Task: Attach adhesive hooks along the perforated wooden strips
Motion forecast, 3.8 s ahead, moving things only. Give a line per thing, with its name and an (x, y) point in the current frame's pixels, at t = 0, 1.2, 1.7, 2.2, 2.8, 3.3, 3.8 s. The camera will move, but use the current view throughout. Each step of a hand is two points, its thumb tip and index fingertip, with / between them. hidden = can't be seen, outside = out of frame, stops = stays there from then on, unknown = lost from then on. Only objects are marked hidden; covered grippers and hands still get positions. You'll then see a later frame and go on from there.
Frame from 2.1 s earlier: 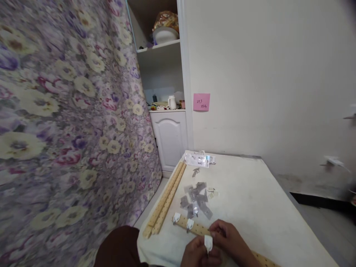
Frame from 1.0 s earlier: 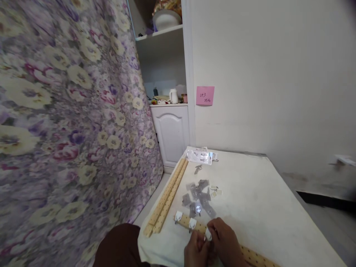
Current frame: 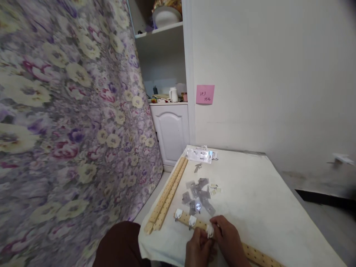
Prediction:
left hand: (211, 239)/(207, 240) (213, 238)/(208, 239) (213, 238)/(209, 238) (214, 237)/(209, 238) (213, 238)/(209, 238) (213, 238)/(208, 239) (212, 248)/(207, 248)

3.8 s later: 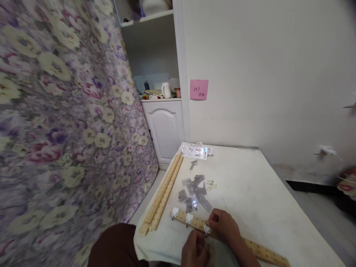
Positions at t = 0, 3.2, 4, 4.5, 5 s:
white adhesive hook: hidden (225, 218) (229, 242) hidden hidden
right hand: (211, 223)/(212, 224) (229, 219)/(232, 223) (233, 238)/(233, 237) (230, 235)/(231, 234) (232, 243)/(227, 237)

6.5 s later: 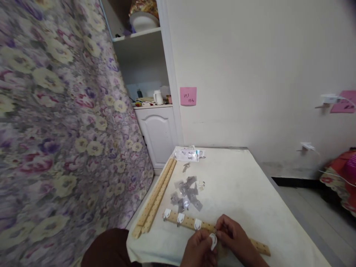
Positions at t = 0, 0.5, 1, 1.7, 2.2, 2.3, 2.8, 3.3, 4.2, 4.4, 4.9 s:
white adhesive hook: (213, 240) (218, 257) (216, 254) (217, 239) (217, 233) (218, 232) (217, 231) stops
left hand: (213, 235)/(211, 241) (221, 255)/(214, 257) (216, 247)/(211, 246) (217, 242)/(220, 253) (223, 244)/(219, 248) (223, 248)/(220, 247) (218, 235)/(219, 242) (220, 241)/(214, 240) (219, 232)/(216, 240) stops
right hand: (217, 234)/(220, 233) (217, 246)/(219, 245) (217, 254)/(216, 248) (216, 229)/(220, 233) (221, 228)/(219, 230) (222, 227)/(219, 230) (223, 226)/(220, 227) (223, 225)/(221, 229) (224, 227)/(219, 225) (224, 227)/(217, 225) (223, 228)/(218, 228)

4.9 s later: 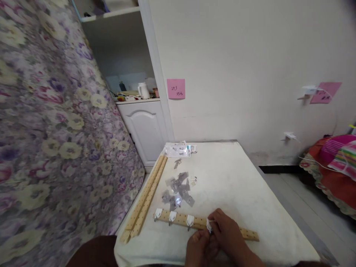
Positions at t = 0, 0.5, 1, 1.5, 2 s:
left hand: (212, 228)/(209, 236) (212, 229)/(209, 236) (212, 232)/(210, 236) (213, 240)/(208, 237) (211, 238)/(208, 237)
right hand: (215, 223)/(210, 224) (215, 223)/(211, 223) (214, 222)/(211, 223) (216, 217)/(211, 213) (239, 199)/(236, 197)

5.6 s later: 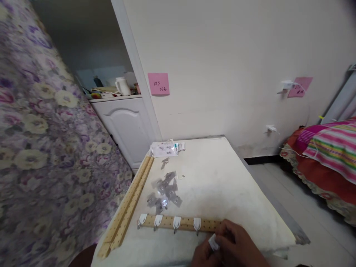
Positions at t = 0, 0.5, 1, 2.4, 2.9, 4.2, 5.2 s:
white adhesive hook: (214, 243) (224, 239) (219, 226) stops
left hand: (225, 251)/(229, 248) (226, 242)/(234, 253) (224, 232)/(228, 244) (224, 231)/(225, 240) stops
right hand: (219, 238)/(221, 240) (225, 235)/(228, 238) (223, 221)/(221, 225) (229, 208)/(224, 208) (231, 208)/(228, 210) (220, 222)/(219, 222) (219, 222)/(220, 222)

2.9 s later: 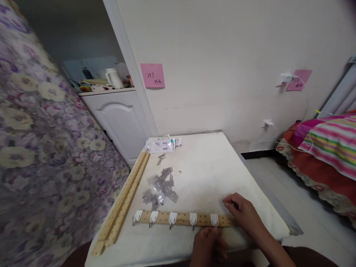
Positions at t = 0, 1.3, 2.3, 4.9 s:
white adhesive hook: (178, 171) (178, 171) (178, 171) (171, 176)
right hand: (227, 204)/(224, 205) (216, 218)/(215, 218) (215, 217)/(216, 217) (180, 175)/(178, 175)

